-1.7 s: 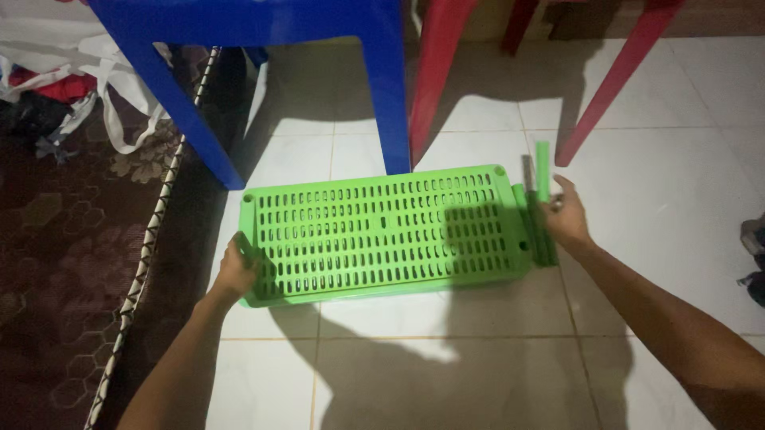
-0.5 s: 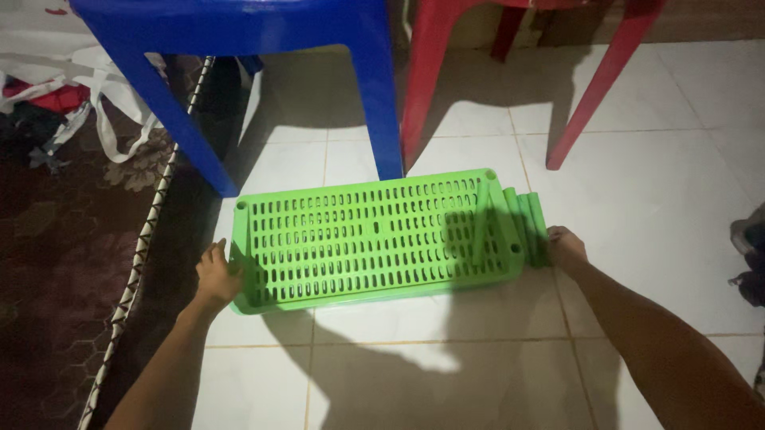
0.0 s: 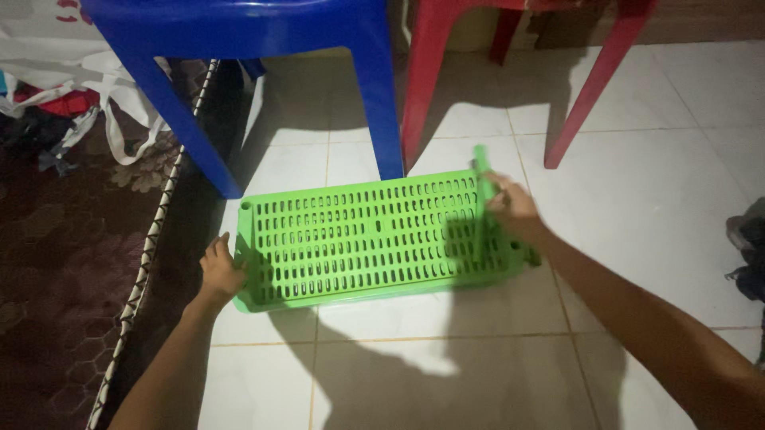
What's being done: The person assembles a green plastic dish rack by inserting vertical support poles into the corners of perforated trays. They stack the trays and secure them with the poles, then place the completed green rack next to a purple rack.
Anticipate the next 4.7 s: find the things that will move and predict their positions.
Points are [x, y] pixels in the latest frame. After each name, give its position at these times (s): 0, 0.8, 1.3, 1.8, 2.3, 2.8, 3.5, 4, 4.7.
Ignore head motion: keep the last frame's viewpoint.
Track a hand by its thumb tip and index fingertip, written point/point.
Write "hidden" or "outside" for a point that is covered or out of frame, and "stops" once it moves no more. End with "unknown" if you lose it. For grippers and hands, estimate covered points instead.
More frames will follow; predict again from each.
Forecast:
green plastic pole: [484, 185] [415, 227] [475, 225] [471, 215] stops
green plastic pole: [533, 256] [533, 256] [533, 256] [528, 225] [538, 192] [459, 228] [454, 210] stops
green plastic pole: [510, 210] [510, 210] [510, 210] [510, 210] [510, 210] [510, 210] [515, 222] [514, 174] [432, 222]
right hand: [492, 204]/[486, 179] [425, 243]/[402, 242] [497, 243]/[471, 239] [535, 234]/[534, 222] [534, 210]/[544, 183] [457, 247]/[442, 217] [519, 218]/[522, 212] [509, 191]/[519, 163] [430, 235]/[425, 209]

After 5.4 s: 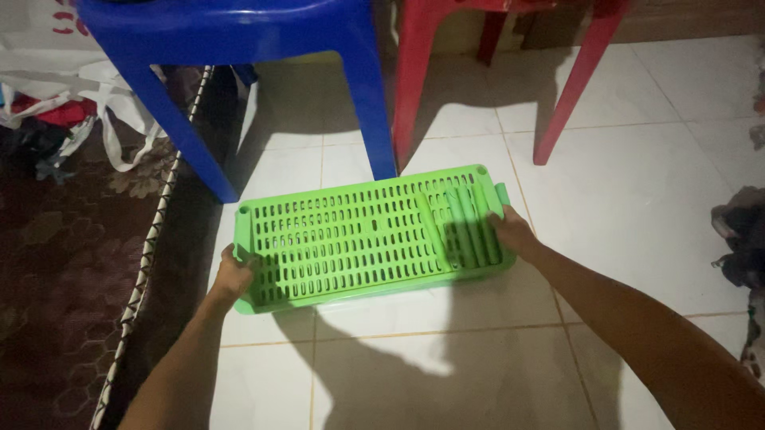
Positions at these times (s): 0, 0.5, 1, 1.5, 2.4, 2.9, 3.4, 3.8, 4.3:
green perforated plastic tray: [374, 235] [363, 230] [324, 192] outside hidden hidden hidden hidden hidden
left hand: [257, 260]/[231, 246] [222, 250]/[223, 246] [109, 256]/[113, 249] outside unknown
right hand: [492, 215]/[496, 212] [496, 203]/[496, 204] [513, 141]/[507, 153] outside unknown

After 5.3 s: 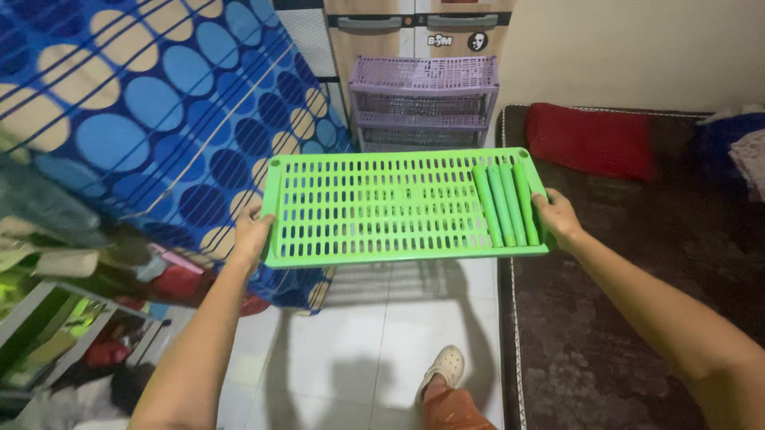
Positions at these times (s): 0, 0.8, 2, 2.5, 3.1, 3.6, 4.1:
green perforated plastic tray: [404, 204] [409, 208] [416, 313] [411, 311] stops
green plastic pole: [513, 205] [513, 205] [513, 205] [513, 205] [454, 322] [453, 300] [472, 250]
left hand: [272, 216]/[263, 207] [324, 224]/[316, 215] [352, 311]/[347, 304] [356, 312]/[350, 304] [361, 315]/[346, 300] [361, 310]/[352, 294] [379, 283]/[379, 265]
right hand: [536, 194]/[536, 194] [504, 217]/[509, 216] [488, 324]/[490, 324] [482, 323]/[489, 313] [466, 314]/[471, 303] [468, 286]/[472, 276] [496, 222]/[489, 228]

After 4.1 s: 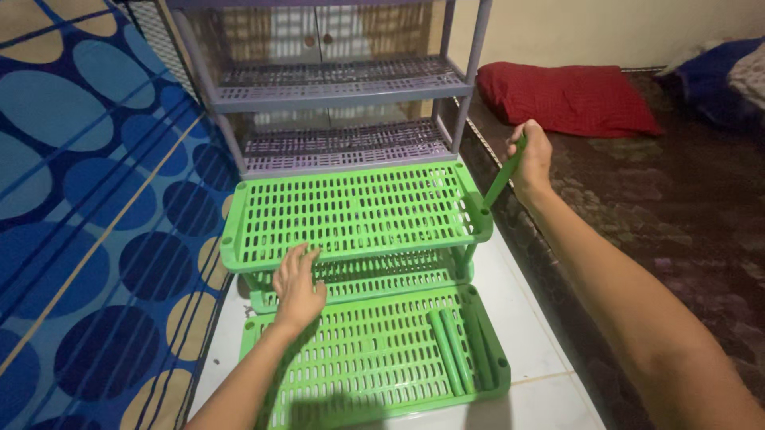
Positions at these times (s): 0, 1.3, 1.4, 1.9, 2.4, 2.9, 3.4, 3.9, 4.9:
green plastic pole: [478, 348] [478, 348] [478, 348] [478, 348] [491, 327] [489, 294] [489, 98] [487, 101] [483, 115]
left hand: [320, 286]/[315, 251] [337, 280]/[327, 233] [339, 280]/[330, 232] [342, 285]/[335, 235] [342, 283]/[337, 232] [340, 279]/[332, 230] [341, 258]/[335, 232] [338, 246]/[335, 220] [342, 245]/[339, 219]
right hand: [530, 121]/[517, 136] [530, 124]/[517, 133] [535, 137]/[536, 137] [489, 309]/[483, 289] [484, 309]/[488, 291] [492, 255]/[484, 258] [523, 61]/[512, 78] [500, 77]/[494, 87] [491, 91]/[487, 103]

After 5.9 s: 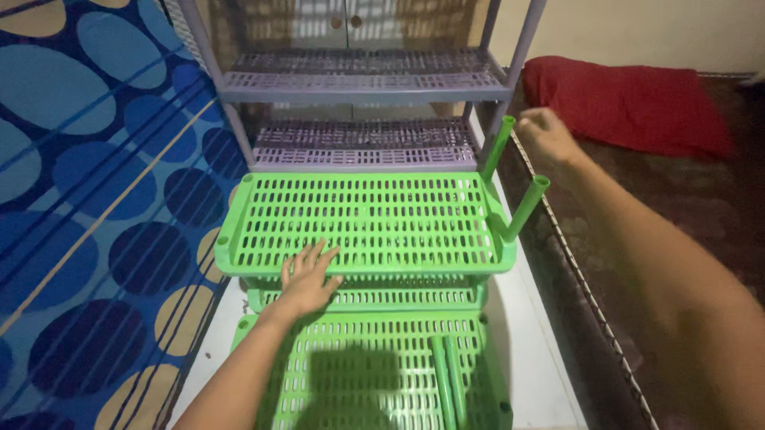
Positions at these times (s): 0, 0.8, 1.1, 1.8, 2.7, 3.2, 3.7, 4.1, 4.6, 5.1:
green plastic pole: [457, 381] [457, 381] [457, 381] [439, 357] [246, 141] [250, 133] [252, 138] [267, 135] [226, 133] [226, 133]
left hand: [338, 281]/[335, 248] [315, 317]/[319, 276] [296, 317]/[297, 279] [263, 305]/[258, 269] [237, 275]/[228, 238] [240, 269]/[229, 230] [247, 268]/[231, 231] [257, 268]/[241, 228] [267, 275]/[247, 231] [283, 294]/[281, 261]
right hand: [525, 124]/[523, 122] [435, 289]/[428, 284] [466, 354]/[466, 329] [444, 330]/[443, 303] [274, 88]/[270, 108] [265, 89]/[262, 105] [253, 97]/[247, 120] [268, 95]/[260, 111] [290, 132]/[288, 133] [344, 263]/[338, 259]

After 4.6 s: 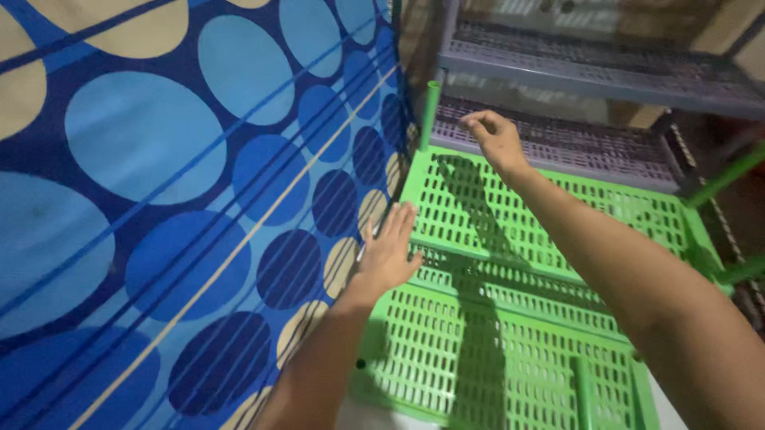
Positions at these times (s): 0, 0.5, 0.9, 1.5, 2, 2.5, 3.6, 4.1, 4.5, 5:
green perforated plastic tray: [502, 364] [502, 364] [502, 364] [502, 364] [502, 364] [502, 364] [502, 364] [502, 364] [459, 357] [444, 350]
green plastic pole: [583, 394] [583, 394] [583, 394] [560, 394] [475, 287] [394, 162] [380, 144] [388, 179] stops
left hand: [418, 255]/[410, 209] [443, 277]/[450, 244] [456, 331]/[468, 308] [443, 322]/[453, 297] [369, 252]/[367, 225] [362, 247]/[360, 212] [377, 214]/[363, 183] [368, 263]/[355, 247] [348, 336]/[325, 311] [347, 323]/[333, 318]
right hand: [471, 123]/[464, 123] [512, 258]/[501, 254] [546, 351]/[551, 329] [541, 373]/[551, 346] [483, 232]/[463, 253] [427, 108]/[410, 144] [391, 103]/[383, 136] [441, 181]/[442, 169] [548, 358]/[544, 337] [574, 378]/[584, 363]

